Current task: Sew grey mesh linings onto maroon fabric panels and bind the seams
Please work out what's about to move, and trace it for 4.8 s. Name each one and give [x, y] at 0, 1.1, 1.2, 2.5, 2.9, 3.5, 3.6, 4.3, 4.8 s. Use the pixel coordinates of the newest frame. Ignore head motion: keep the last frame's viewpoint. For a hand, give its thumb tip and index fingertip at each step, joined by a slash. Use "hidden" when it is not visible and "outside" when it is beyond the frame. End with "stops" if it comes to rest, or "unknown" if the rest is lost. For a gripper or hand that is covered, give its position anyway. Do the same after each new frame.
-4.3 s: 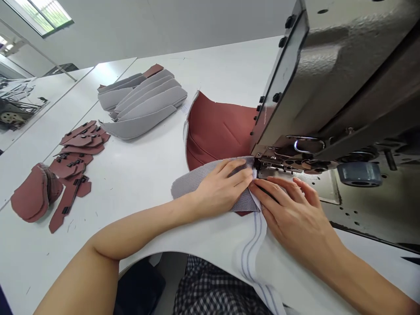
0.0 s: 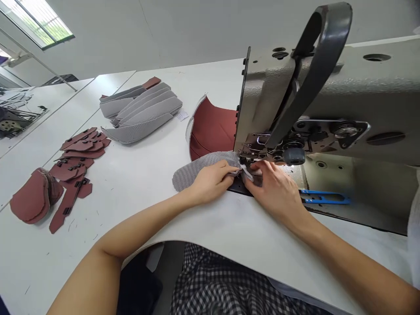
maroon panel with grey mesh lining: [211, 147] [213, 147] [213, 143] [222, 129] [223, 127] [176, 176] [176, 174] [182, 171] [181, 173]
blue thread snips: [322, 198] [322, 198] [322, 198] hidden [305, 204] [220, 192] [218, 187] [223, 175] [228, 181]
left hand: [231, 176]/[241, 172] [231, 189]/[242, 189] [230, 185]/[240, 188] [225, 137]/[230, 138] [238, 139]/[236, 134] [192, 187]/[198, 182] [195, 185]/[197, 180] [203, 169]/[213, 162] [198, 166]/[203, 166]
right hand: [249, 176]/[251, 174] [250, 188]/[237, 188] [252, 188]/[236, 185] unknown

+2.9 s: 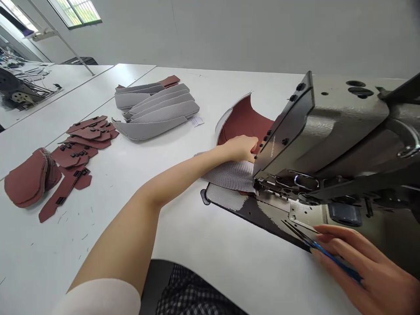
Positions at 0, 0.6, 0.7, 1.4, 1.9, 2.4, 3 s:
maroon panel with grey mesh lining: [238, 142] [181, 185] [181, 184] [187, 181] [185, 182] [185, 176] [175, 212]
blue thread snips: [323, 251] [228, 217] [226, 211] [233, 197] [239, 207] [248, 210] [212, 209]
left hand: [253, 158]/[252, 152] [197, 203]/[204, 198] [200, 202]/[204, 196] [211, 185]/[223, 179] [207, 180]/[212, 182] [207, 178]/[213, 180] [197, 197]/[195, 196]
right hand: [318, 251]/[315, 250] [226, 221]/[232, 215] [224, 213]/[231, 210] [227, 198]/[236, 195] [228, 206]/[234, 203] [238, 213]/[245, 200] [208, 216]/[212, 200]

